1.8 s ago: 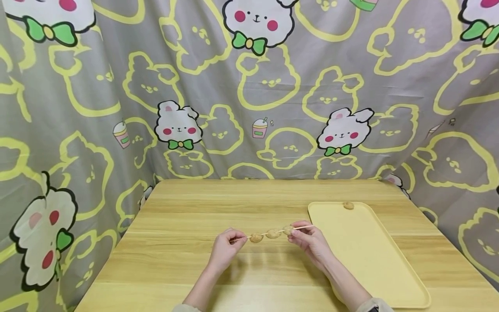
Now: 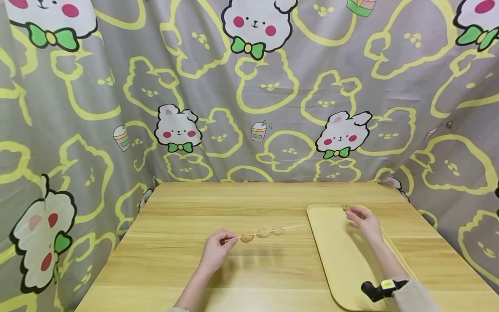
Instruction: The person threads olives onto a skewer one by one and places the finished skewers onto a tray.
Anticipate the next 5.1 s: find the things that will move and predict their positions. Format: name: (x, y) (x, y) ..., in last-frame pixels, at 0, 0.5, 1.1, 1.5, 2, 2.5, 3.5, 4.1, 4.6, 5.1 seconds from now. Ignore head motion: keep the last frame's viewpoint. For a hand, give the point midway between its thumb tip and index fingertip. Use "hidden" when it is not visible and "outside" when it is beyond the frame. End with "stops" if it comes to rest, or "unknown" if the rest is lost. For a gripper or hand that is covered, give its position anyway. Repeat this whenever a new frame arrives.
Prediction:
yellow-brown olive: (347, 208) (348, 208) (349, 208) (347, 208) (346, 210) (346, 208) (333, 214) (320, 218) (312, 222) (308, 224)
right hand: (349, 211) (355, 204) (353, 203) (349, 206) (347, 210) (347, 207) (335, 214) (322, 220) (314, 225) (309, 226)

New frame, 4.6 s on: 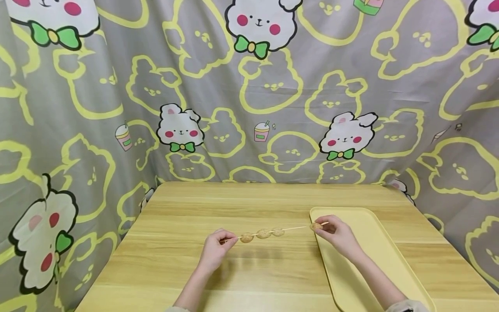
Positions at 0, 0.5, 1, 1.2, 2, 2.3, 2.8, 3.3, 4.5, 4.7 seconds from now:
yellow-brown olive: (315, 226) (311, 228) (311, 229) (310, 230) (307, 234) (307, 234) (307, 233) (305, 234) stops
right hand: (317, 228) (312, 230) (310, 232) (310, 234) (307, 236) (307, 236) (306, 236) (304, 236) stops

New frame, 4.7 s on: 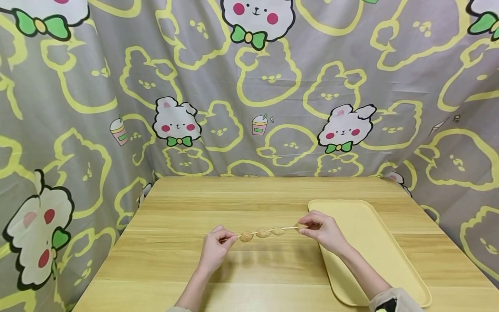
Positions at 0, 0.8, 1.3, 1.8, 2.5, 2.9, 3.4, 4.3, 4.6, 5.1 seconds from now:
wooden skewer with olives: (264, 232) (264, 236) (263, 234) (263, 234) (269, 238) (274, 241) (285, 247) (296, 238) (298, 231) (312, 220)
yellow-brown olive: (301, 227) (298, 228) (297, 228) (294, 228) (297, 229) (300, 227) (306, 222) (308, 207) (306, 199) (316, 188)
left hand: (236, 241) (236, 242) (236, 241) (235, 243) (242, 247) (248, 255) (266, 275) (289, 271) (293, 262) (312, 250)
right hand: (300, 229) (299, 230) (299, 231) (297, 230) (300, 230) (304, 228) (310, 226) (326, 212) (346, 219) (396, 241)

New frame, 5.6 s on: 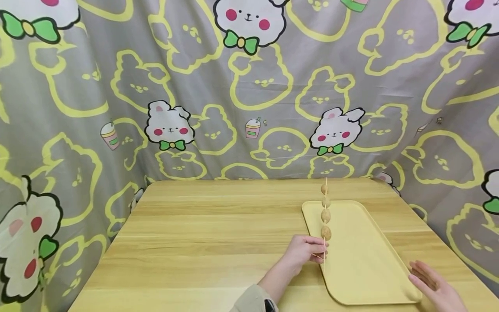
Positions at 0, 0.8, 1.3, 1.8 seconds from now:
wooden skewer with olives: (326, 218) (341, 234) (344, 244) (344, 243)
yellow-brown olive: (324, 189) (335, 211) (335, 219) (335, 218)
left hand: (329, 250) (352, 261) (359, 269) (358, 270)

